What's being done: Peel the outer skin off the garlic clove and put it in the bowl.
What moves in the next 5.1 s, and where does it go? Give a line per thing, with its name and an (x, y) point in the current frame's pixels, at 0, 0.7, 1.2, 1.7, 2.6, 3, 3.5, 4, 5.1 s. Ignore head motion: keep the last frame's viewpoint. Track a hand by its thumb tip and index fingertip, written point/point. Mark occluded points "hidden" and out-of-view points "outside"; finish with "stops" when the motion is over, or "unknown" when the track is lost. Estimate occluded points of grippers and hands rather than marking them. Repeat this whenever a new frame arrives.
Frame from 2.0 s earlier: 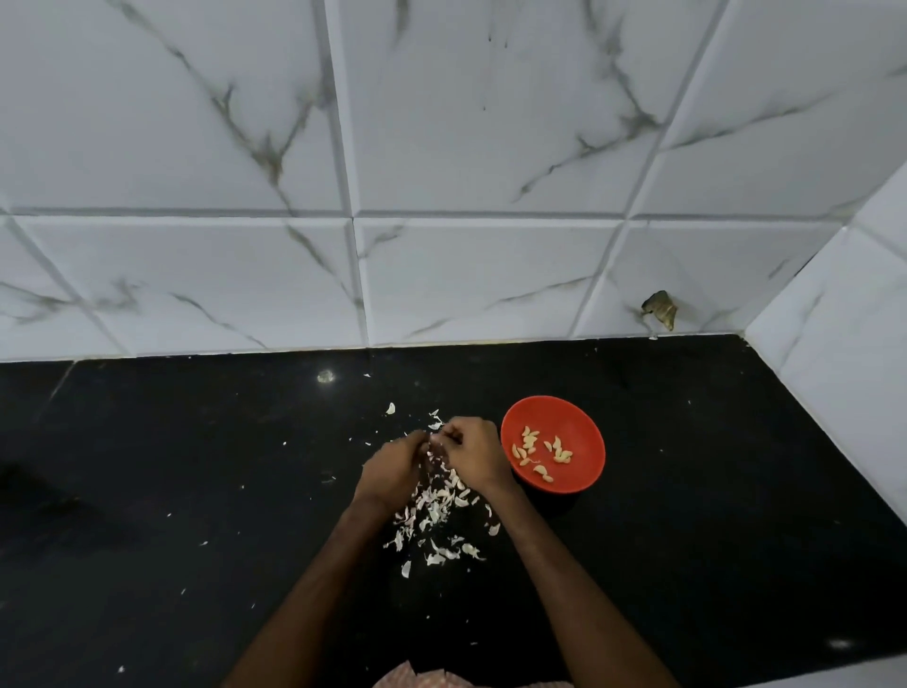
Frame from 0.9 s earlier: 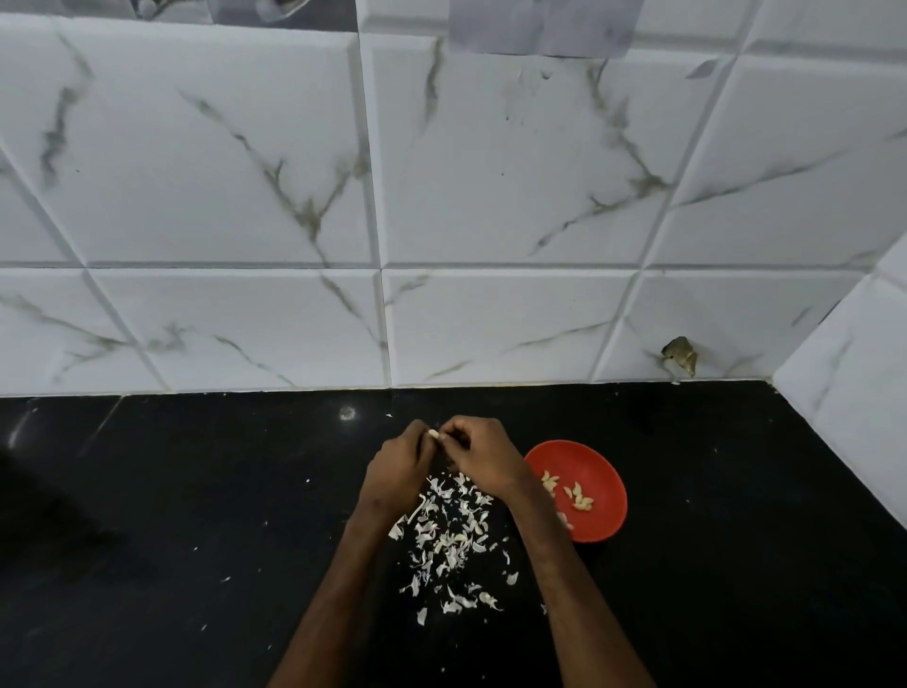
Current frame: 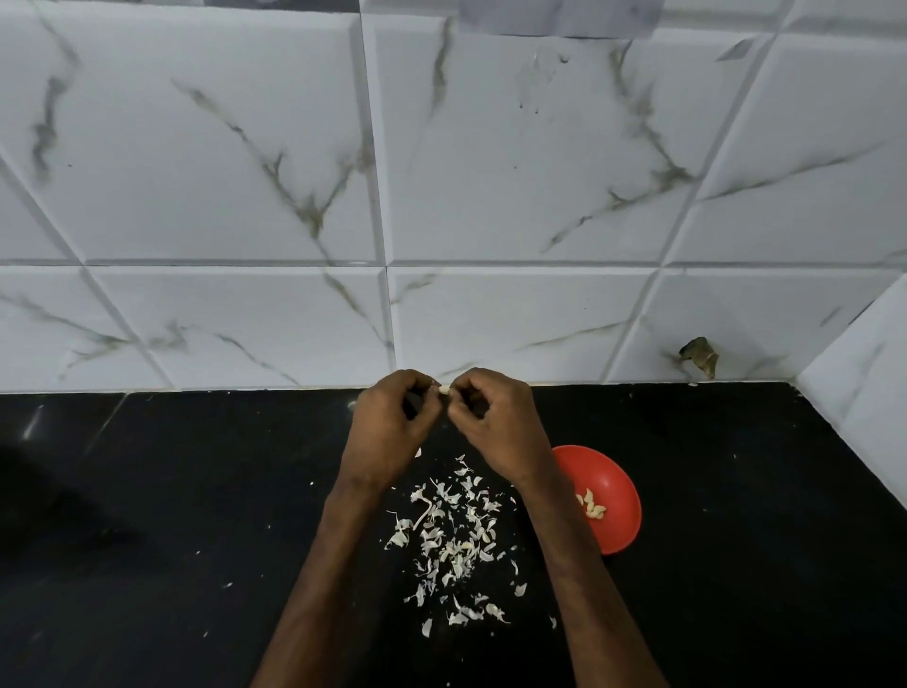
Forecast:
small garlic clove: (444, 390) (442, 379) (435, 375) (440, 371) (443, 368) (452, 375) (456, 368) (450, 367) (441, 376)
left hand: (434, 391)/(437, 395) (431, 375)/(432, 386) (430, 374)/(429, 382) (429, 374)/(434, 384) (437, 377)/(434, 367) (445, 381)/(443, 375) (442, 375)/(450, 367) (441, 373)/(445, 366) (434, 369)/(442, 377)
right hand: (452, 395)/(449, 399) (452, 378)/(453, 370) (442, 376)/(442, 369) (450, 370)/(438, 368) (451, 371)/(447, 370) (459, 379)/(456, 381) (459, 376)/(459, 377) (460, 368)/(456, 373) (450, 379)/(452, 380)

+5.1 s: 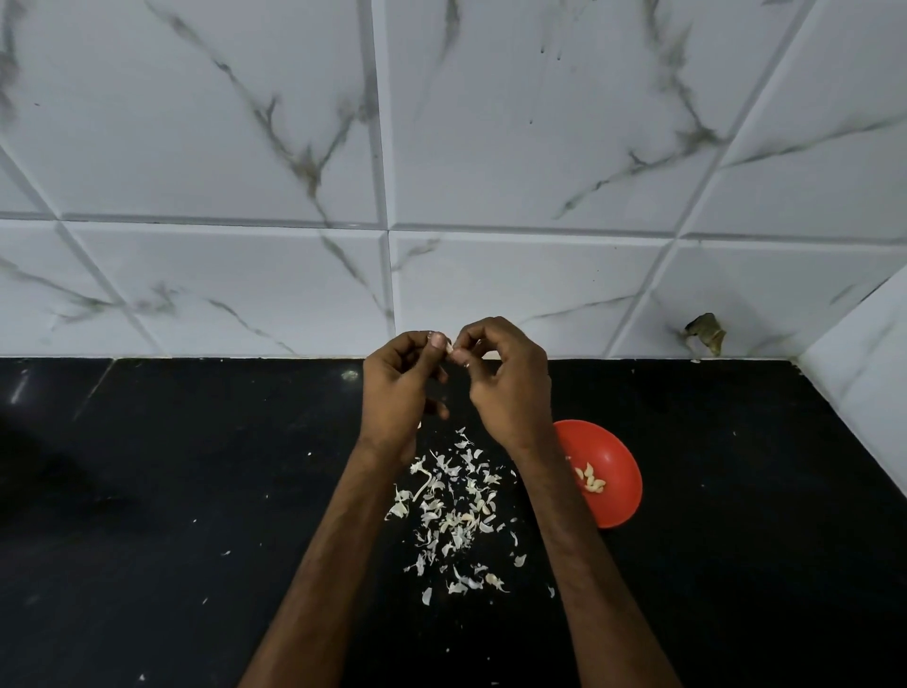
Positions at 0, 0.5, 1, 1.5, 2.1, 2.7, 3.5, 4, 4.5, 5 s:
left hand: (441, 339)/(450, 347) (446, 335)/(457, 336) (443, 335)/(457, 332) (447, 349)/(444, 338) (444, 348)/(445, 339) (443, 353)/(438, 347) (452, 364)/(450, 349) (449, 351)/(444, 339) stops
right hand: (458, 350)/(461, 351) (459, 350)/(456, 346) (463, 343)/(460, 347) (461, 340)/(458, 341) (470, 330)/(470, 328) (461, 339)/(456, 334) (473, 349)/(464, 347) (462, 340)/(457, 341) (457, 343)/(452, 346) (461, 337)/(454, 343)

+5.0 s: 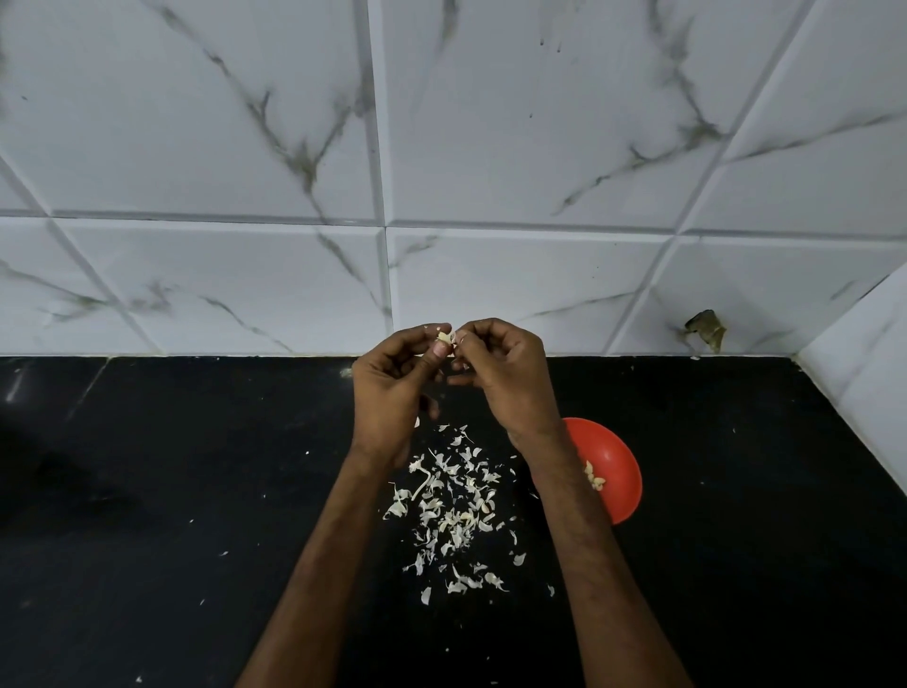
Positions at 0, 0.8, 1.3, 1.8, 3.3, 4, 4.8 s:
small garlic clove: (445, 338) (427, 330) (424, 353) (489, 437) (456, 444) (453, 446) (464, 430)
left hand: (442, 350)/(443, 334) (416, 336)/(423, 331) (420, 356)/(425, 352) (402, 444)/(407, 474) (433, 434)/(455, 440) (416, 432)/(432, 434) (457, 432)/(460, 423)
right hand: (460, 336)/(453, 342) (465, 342)/(453, 334) (437, 364)/(430, 357) (483, 428)/(488, 448) (459, 440)/(454, 443) (453, 446)/(454, 450) (464, 411)/(464, 436)

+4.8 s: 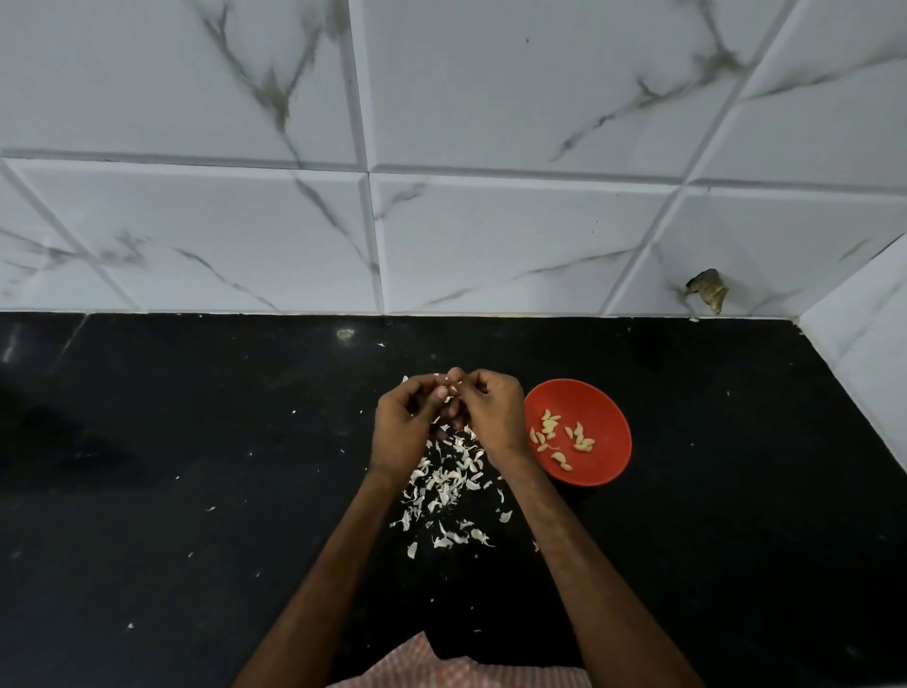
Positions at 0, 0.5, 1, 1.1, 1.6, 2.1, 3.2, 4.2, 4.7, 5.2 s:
small garlic clove: (451, 390) (435, 375) (447, 379) (458, 375) (563, 431) stops
left hand: (443, 392)/(447, 383) (429, 381)/(428, 372) (405, 375)/(406, 368) (414, 392)/(411, 386) (437, 443)/(438, 445) (418, 455)/(420, 443) (369, 440)/(386, 454) (397, 472)/(404, 462) (408, 452)/(409, 449) (394, 520)/(402, 504)
right hand: (450, 371)/(450, 396) (441, 386)/(428, 381) (444, 389)/(445, 372) (455, 388)/(456, 370) (568, 445)/(559, 430) (497, 452)/(491, 437) (475, 462)/(468, 454) (499, 454)/(490, 450) (466, 451)/(466, 445) (458, 459)/(458, 453)

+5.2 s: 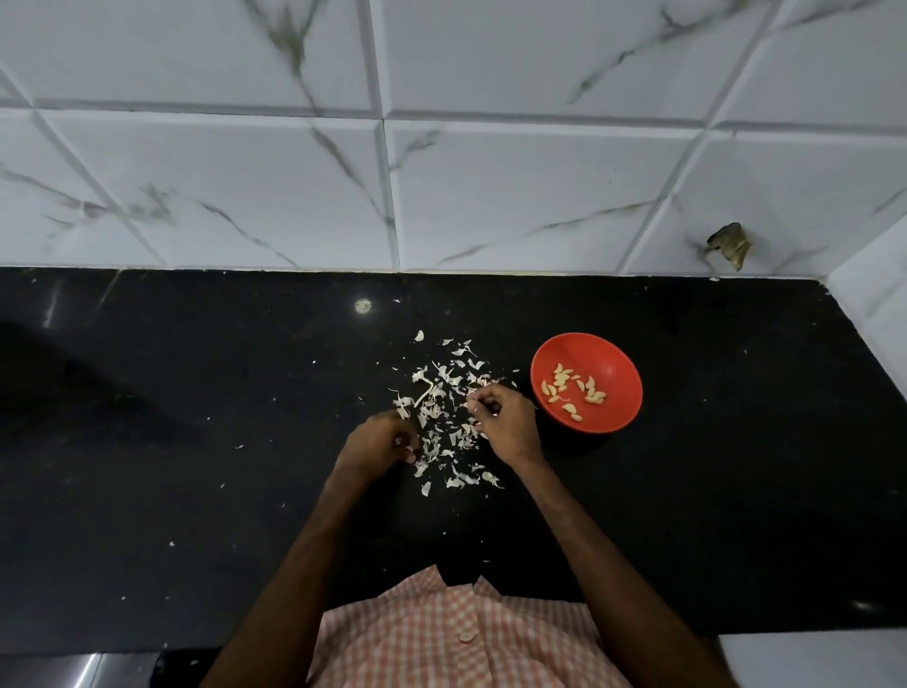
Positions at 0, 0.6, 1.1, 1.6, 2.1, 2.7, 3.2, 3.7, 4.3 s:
small garlic clove: hidden (445, 406) (462, 401) (460, 402) (461, 396) (456, 393) stops
left hand: (409, 463)/(417, 448) (455, 411)/(450, 406) (452, 402)/(460, 422) (460, 409)/(462, 421) (459, 396)/(461, 415) (454, 404)/(461, 420) (452, 384)/(454, 405) (454, 387)/(455, 408) (453, 385)/(455, 383)
right hand: (471, 406)/(470, 401) (478, 405)/(478, 397) (471, 404)/(466, 399) (472, 405)/(464, 402) (467, 398)/(466, 393) (455, 387)/(457, 384) (464, 389)/(463, 386) stops

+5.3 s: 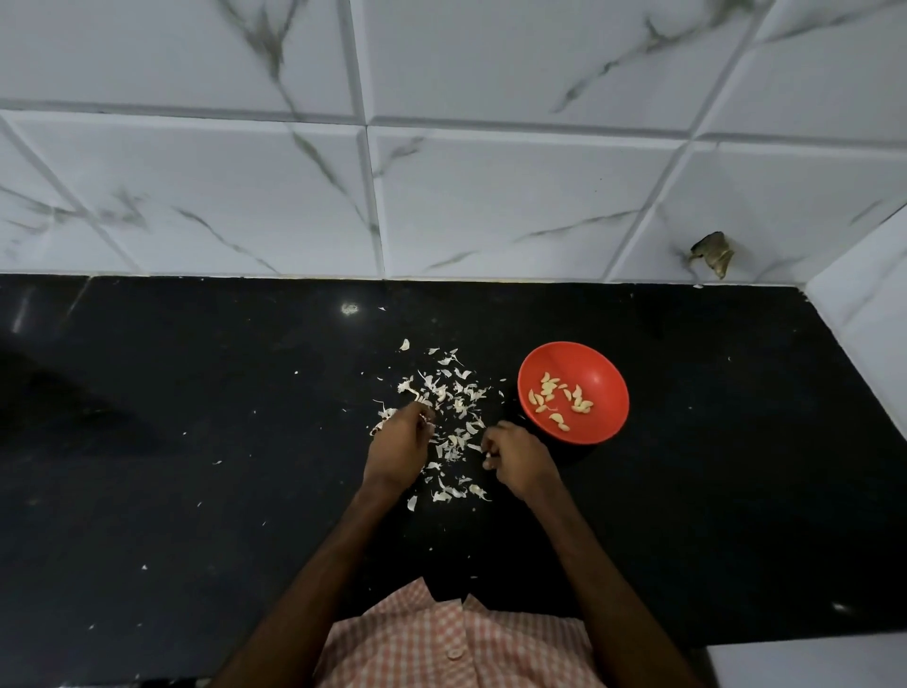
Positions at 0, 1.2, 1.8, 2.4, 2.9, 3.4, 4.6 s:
small garlic clove: (427, 417) (456, 412) (447, 406) (444, 407) (441, 400) (435, 400) (433, 396)
left hand: (430, 425)/(432, 420) (447, 420)/(452, 416) (444, 410)/(443, 408) (440, 414)/(440, 412) (436, 404)/(438, 404) (428, 404)/(431, 402) (426, 401)/(433, 392)
right hand: (491, 461)/(485, 449) (457, 418)/(456, 411) (454, 413)/(454, 407) (446, 413)/(443, 412) (447, 402)/(445, 404) (443, 405)/(440, 403) (436, 396)/(437, 402)

